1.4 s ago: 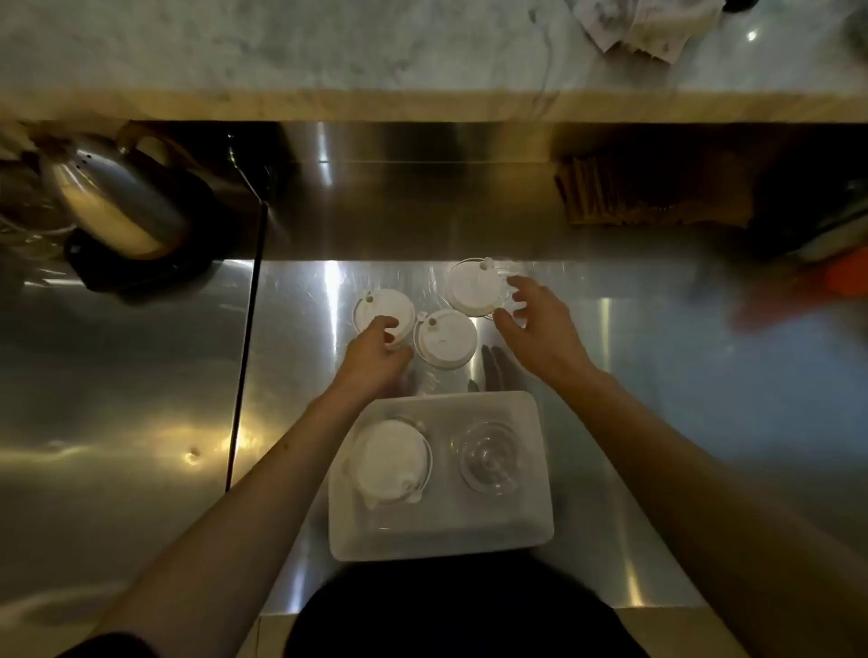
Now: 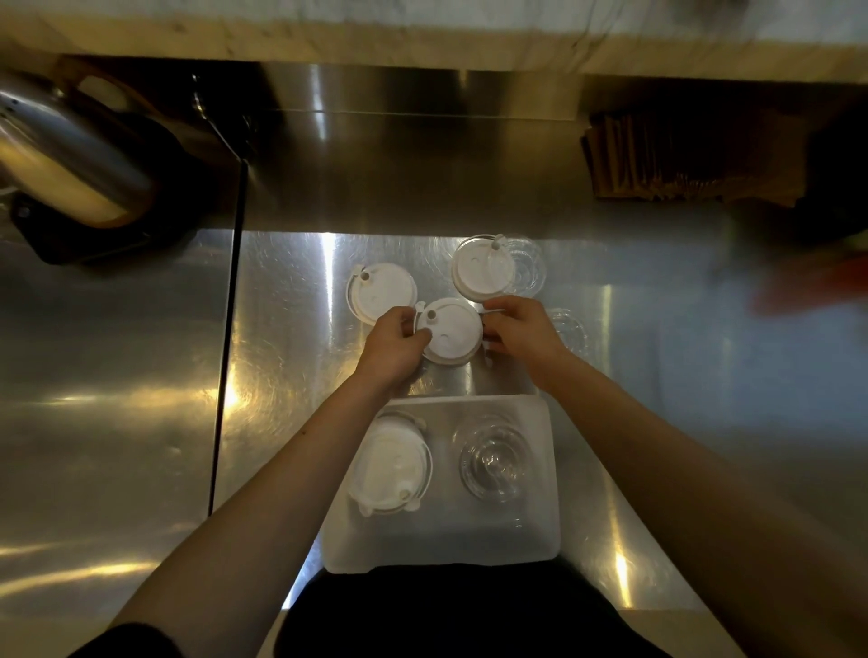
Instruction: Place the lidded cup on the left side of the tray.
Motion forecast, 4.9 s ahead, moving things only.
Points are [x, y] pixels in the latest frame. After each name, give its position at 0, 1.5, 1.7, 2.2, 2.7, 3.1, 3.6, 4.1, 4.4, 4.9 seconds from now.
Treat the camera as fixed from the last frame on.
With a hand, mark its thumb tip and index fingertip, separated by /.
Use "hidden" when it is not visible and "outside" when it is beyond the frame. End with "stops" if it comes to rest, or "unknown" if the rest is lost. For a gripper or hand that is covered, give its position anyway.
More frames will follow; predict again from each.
white cup lid: [449, 330] [433, 381] [427, 406] [379, 430] [380, 459] [385, 468] [381, 466] [385, 464] stops
left hand: [427, 330]/[418, 312] [394, 371]/[401, 371] [390, 406]/[392, 386] [345, 439]/[345, 421] [358, 489]/[340, 455] [369, 510]/[345, 479] [370, 510]/[350, 475] [384, 513]/[350, 480] [377, 506]/[353, 475] [383, 502]/[352, 466]
right hand: [485, 319]/[480, 307] [474, 371]/[473, 342] [466, 387]/[468, 360] [420, 419]/[424, 391] [415, 450]/[422, 427] [420, 460]/[418, 432] [415, 451]/[410, 427] [417, 444]/[407, 424] [415, 439]/[406, 421] [409, 452]/[407, 424]

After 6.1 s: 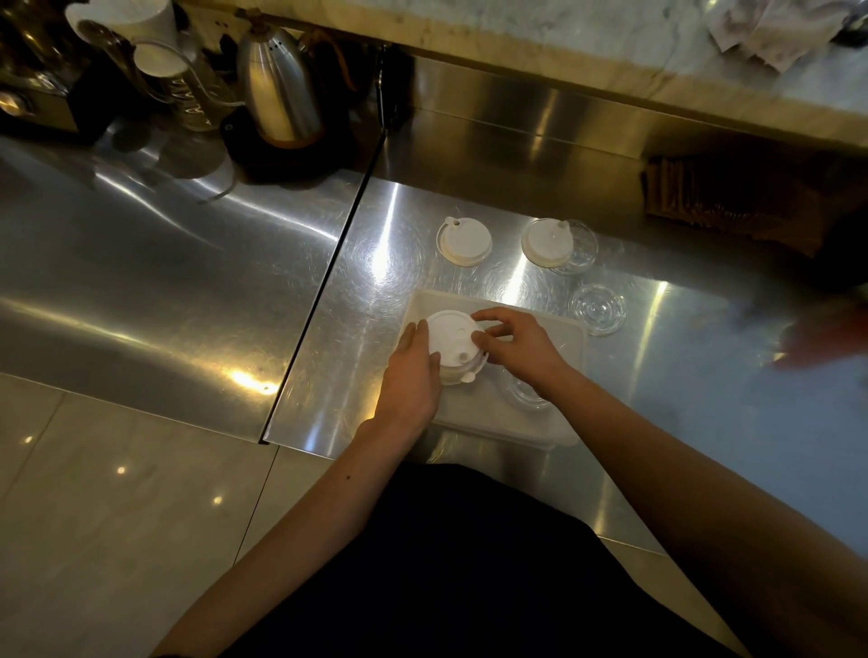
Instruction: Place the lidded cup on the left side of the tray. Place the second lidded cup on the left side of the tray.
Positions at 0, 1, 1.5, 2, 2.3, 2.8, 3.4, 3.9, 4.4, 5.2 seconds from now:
white cup lid: [465, 240] [465, 240] [465, 240] [465, 240] [466, 240] [466, 246] [471, 238] [478, 216] [481, 222] [464, 294]
left hand: [434, 353]/[423, 321] [435, 287]/[428, 264] [448, 234]/[433, 212] [450, 227]/[436, 210] [452, 234]/[441, 222] [454, 238]/[444, 237] [460, 228]/[448, 223] [462, 218]/[448, 218] [463, 235]/[452, 236] [442, 296]/[436, 281]
right hand: [473, 332]/[472, 316] [495, 284]/[495, 271] [502, 241]/[512, 221] [488, 226]/[498, 208] [483, 238]/[492, 223] [490, 246]/[489, 230] [496, 237]/[494, 220] [497, 224]/[507, 218] [499, 237]/[512, 233] [496, 285]/[493, 272]

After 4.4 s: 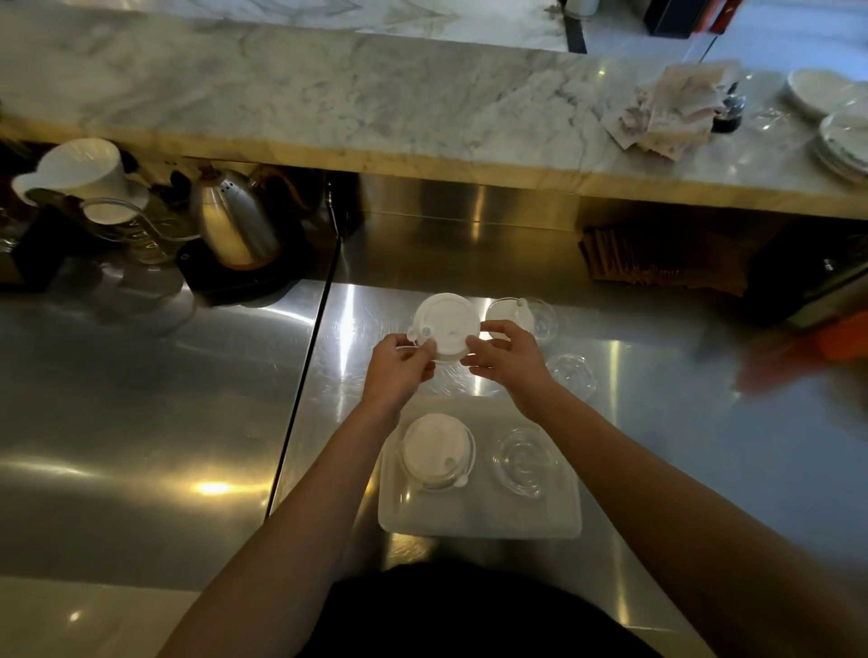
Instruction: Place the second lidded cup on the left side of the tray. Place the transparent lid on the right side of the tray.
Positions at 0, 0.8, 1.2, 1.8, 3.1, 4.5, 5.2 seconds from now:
white cup lid: [446, 326] [442, 400] [440, 431] [438, 442] stops
left hand: [432, 341]/[421, 340] [422, 408]/[413, 391] [427, 449]/[415, 431] [431, 467]/[419, 454] [438, 464]/[413, 432] [480, 343]/[463, 324] [510, 320]/[496, 292]
right hand: [467, 339]/[477, 330] [472, 389]/[467, 374] [464, 408]/[459, 399] [458, 427]/[452, 411] [458, 422]/[455, 408] [528, 347]/[533, 327] [526, 318]/[541, 299]

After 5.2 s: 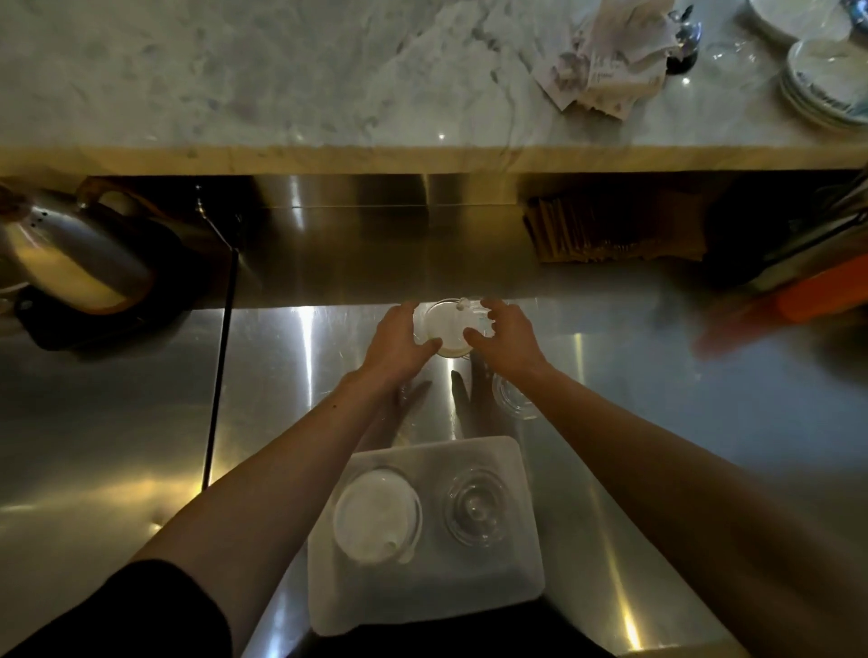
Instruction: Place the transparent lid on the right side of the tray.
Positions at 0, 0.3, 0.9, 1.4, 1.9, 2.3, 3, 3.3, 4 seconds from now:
transparent plastic lid: [476, 326] [479, 326] [470, 330] [471, 327] [483, 357] [485, 410] [477, 501] [478, 503] [473, 497]
left hand: [446, 339]/[427, 304] [461, 353]/[441, 307] [462, 339]/[443, 310] [455, 328]/[447, 304] [464, 371]/[450, 336] [469, 444]/[448, 391] [472, 532]/[444, 475] [476, 555]/[467, 510] [459, 558]/[460, 515]
right hand: [465, 333]/[482, 303] [471, 333]/[492, 299] [480, 330]/[497, 305] [495, 325]/[503, 303] [515, 370]/[517, 341] [520, 428]/[516, 397] [515, 500]/[509, 461] [511, 515]/[503, 476] [491, 547]/[495, 482]

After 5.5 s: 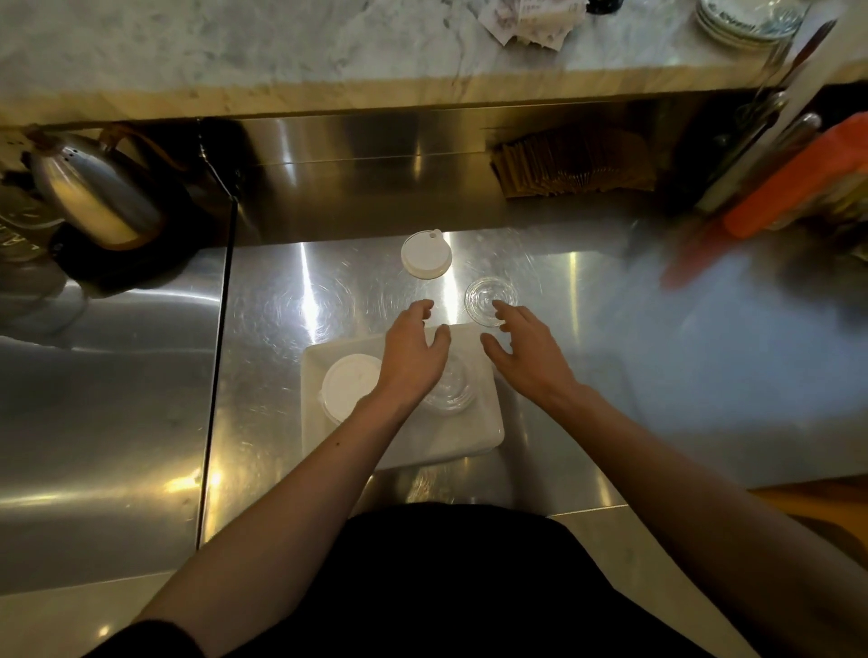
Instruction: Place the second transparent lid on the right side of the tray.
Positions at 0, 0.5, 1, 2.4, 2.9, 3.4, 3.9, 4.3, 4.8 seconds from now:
transparent plastic lid: [491, 300] [491, 300] [492, 299] [466, 286] [447, 329] [445, 368] [448, 375] stops
left hand: [446, 323]/[434, 300] [467, 280]/[452, 262] [479, 284]/[466, 268] [449, 283]/[439, 266] [428, 339]/[413, 315] [430, 380]/[413, 354] [446, 394]/[438, 372] [445, 398]/[434, 376] [447, 398]/[434, 366]
right hand: [481, 336]/[494, 302] [502, 302]/[516, 281] [518, 295]/[528, 290] [484, 292]/[495, 267] [467, 336]/[475, 306] [467, 366]/[466, 334] [464, 378]/[461, 358] stops

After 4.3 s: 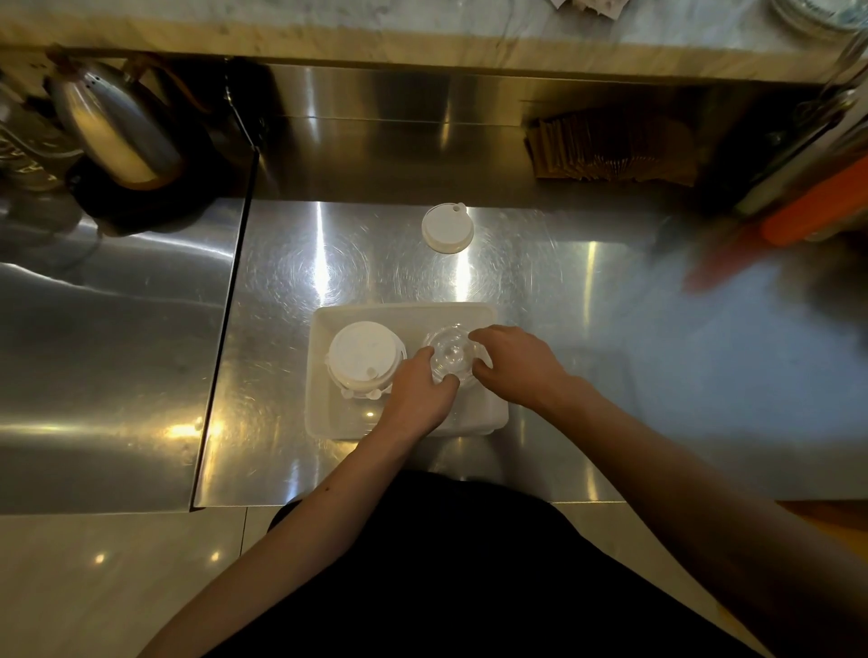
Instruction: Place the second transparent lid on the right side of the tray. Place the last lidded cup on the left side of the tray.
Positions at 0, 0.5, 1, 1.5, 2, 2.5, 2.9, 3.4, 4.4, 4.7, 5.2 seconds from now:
white cup lid: [448, 228] [448, 228] [448, 228] [448, 228] [448, 228] [448, 228] [447, 227] [446, 224] [390, 261] [368, 300] [360, 345]
left hand: [453, 375]/[444, 352] [455, 376]/[444, 342] [458, 364]/[448, 329] [433, 292]/[419, 264] [428, 225]/[412, 205] [427, 206]/[416, 194] [429, 219]/[424, 221] [431, 216]/[427, 210] [368, 271]/[364, 250] [343, 319]/[339, 294] [339, 361]/[331, 336]
right hand: [472, 359]/[469, 337] [476, 359]/[470, 336] [476, 342]/[474, 311] [476, 295]/[484, 262] [470, 239]/[482, 213] [465, 219]/[481, 206] [467, 227]/[474, 231] [460, 226]/[468, 217] [415, 272]/[419, 244] [390, 307]/[392, 278] [382, 350]/[383, 321]

